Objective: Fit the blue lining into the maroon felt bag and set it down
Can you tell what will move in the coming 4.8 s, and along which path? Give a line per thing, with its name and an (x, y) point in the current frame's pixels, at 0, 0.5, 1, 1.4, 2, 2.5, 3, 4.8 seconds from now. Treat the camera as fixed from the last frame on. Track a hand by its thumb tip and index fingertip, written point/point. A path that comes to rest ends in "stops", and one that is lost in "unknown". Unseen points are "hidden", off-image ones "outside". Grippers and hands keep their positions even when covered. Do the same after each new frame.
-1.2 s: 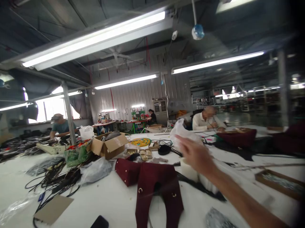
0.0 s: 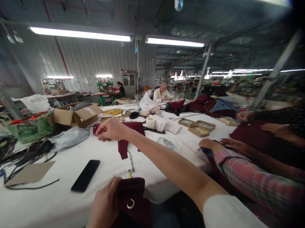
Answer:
maroon felt bag with blue lining: (132, 201) (113, 192) (121, 188) (127, 186) (128, 185) (130, 185) (132, 184) hidden
left hand: (118, 196)/(124, 184) (108, 194)/(115, 182) (117, 189)/(122, 178) (121, 189)/(126, 182) (121, 187)/(127, 177) (122, 187)/(127, 176) (122, 184)/(128, 174) unknown
right hand: (99, 140)/(98, 139) (118, 165)/(116, 163) (125, 169)/(123, 168) (129, 174)/(126, 177) (132, 172)/(127, 175) (133, 171)/(129, 176) (134, 170)/(130, 175) unknown

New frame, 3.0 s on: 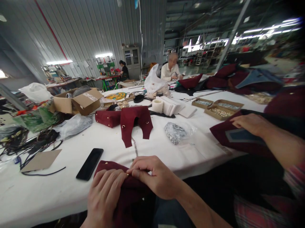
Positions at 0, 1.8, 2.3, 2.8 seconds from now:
maroon felt bag with blue lining: (130, 191) hidden (130, 158) (139, 164)

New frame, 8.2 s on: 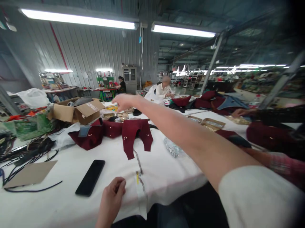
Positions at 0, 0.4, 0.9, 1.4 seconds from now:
maroon felt bag with gold rings: (136, 131) (136, 131) (135, 133) (143, 133)
right hand: (142, 134)/(141, 123) (147, 124)/(144, 120) (147, 122)/(143, 121) (165, 125)/(158, 120)

